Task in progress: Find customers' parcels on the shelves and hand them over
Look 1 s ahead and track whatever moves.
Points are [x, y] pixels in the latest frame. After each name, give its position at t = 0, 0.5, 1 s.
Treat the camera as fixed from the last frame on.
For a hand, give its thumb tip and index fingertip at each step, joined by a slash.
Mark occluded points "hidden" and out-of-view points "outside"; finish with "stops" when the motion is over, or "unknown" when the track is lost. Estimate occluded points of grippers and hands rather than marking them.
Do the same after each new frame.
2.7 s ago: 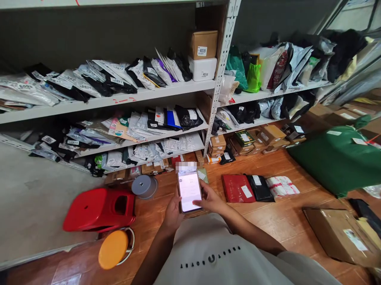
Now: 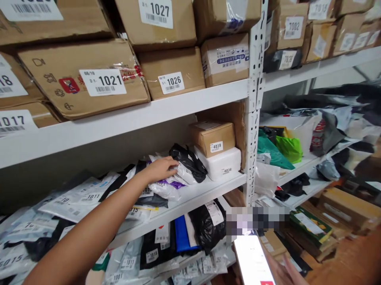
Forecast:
white plastic mailer: [180, 173] [188, 169] [187, 170]
left hand: [177, 171]/[181, 167] [183, 163]/[187, 162] [185, 163]/[186, 162]

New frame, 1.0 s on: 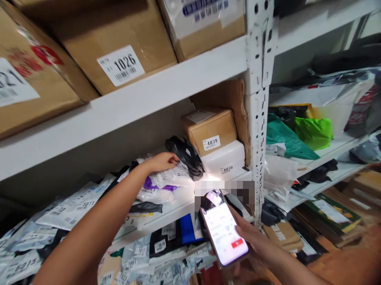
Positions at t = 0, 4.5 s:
smartphone: [223, 228] [229, 204]
white plastic mailer: [177, 174] [169, 170]
left hand: [176, 166]/[178, 163] [195, 179]/[193, 168]
right hand: [230, 234]/[216, 203] [241, 233]/[228, 184]

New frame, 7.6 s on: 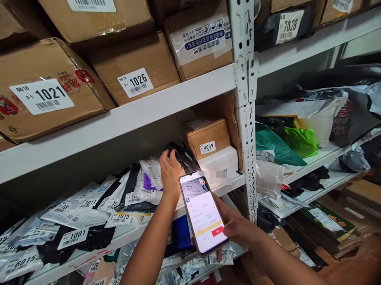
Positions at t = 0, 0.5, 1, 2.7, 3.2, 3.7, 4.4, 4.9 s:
smartphone: [202, 212] [221, 217] [205, 201] [191, 176] [191, 177] [201, 190] [231, 205] [183, 184]
crumpled black plastic parcel: [183, 157] [178, 161] [174, 161] hidden hidden [168, 164] [183, 164] [178, 156]
left hand: [179, 163]/[177, 148] [178, 175]/[187, 168] [196, 190]/[198, 178] unknown
right hand: [221, 236]/[198, 194] [236, 238]/[216, 196] [216, 217]/[203, 188] [198, 168]/[187, 162] [198, 168]/[188, 163] [211, 214]/[199, 174] [245, 229]/[229, 189] [191, 174]/[180, 170]

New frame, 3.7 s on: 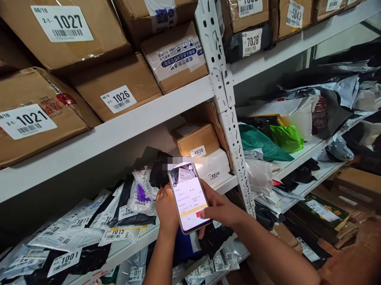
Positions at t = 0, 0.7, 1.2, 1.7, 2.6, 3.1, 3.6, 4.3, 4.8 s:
smartphone: [189, 196] [222, 208] [173, 192] [170, 190] [180, 189] [204, 199] [251, 217] [229, 257] [225, 267]
crumpled black plastic parcel: [161, 173] [177, 171] [171, 164] [165, 157] [166, 162] [167, 165] [170, 167] [175, 169] [175, 169]
left hand: [176, 190]/[176, 190] [166, 167]/[163, 168] unknown
right hand: [199, 220]/[187, 181] [234, 231]/[220, 192] [180, 182]/[170, 179] [179, 175]/[166, 176] [188, 185]/[178, 176] [217, 223]/[205, 185] [266, 242]/[252, 205] [227, 256]/[227, 241] [234, 274]/[225, 250]

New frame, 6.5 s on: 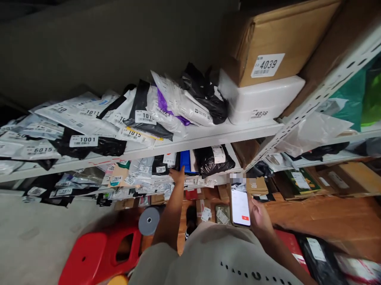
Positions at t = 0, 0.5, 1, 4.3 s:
smartphone: [239, 203] [235, 200] [225, 196] [178, 167]
left hand: [184, 165]/[178, 162] [178, 164]/[177, 163] [172, 162]/[167, 158] [169, 161]/[169, 159]
right hand: [248, 198]/[237, 195] [242, 196]/[235, 192] [231, 195]/[226, 194] [181, 176]/[180, 162]

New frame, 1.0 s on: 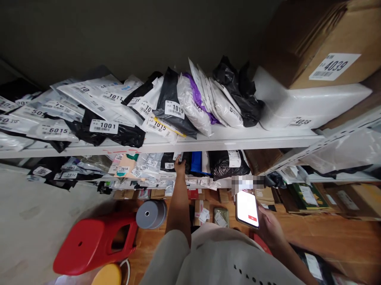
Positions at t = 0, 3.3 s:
smartphone: [247, 206] [194, 167]
right hand: [256, 206]/[248, 203] [197, 177]/[195, 161]

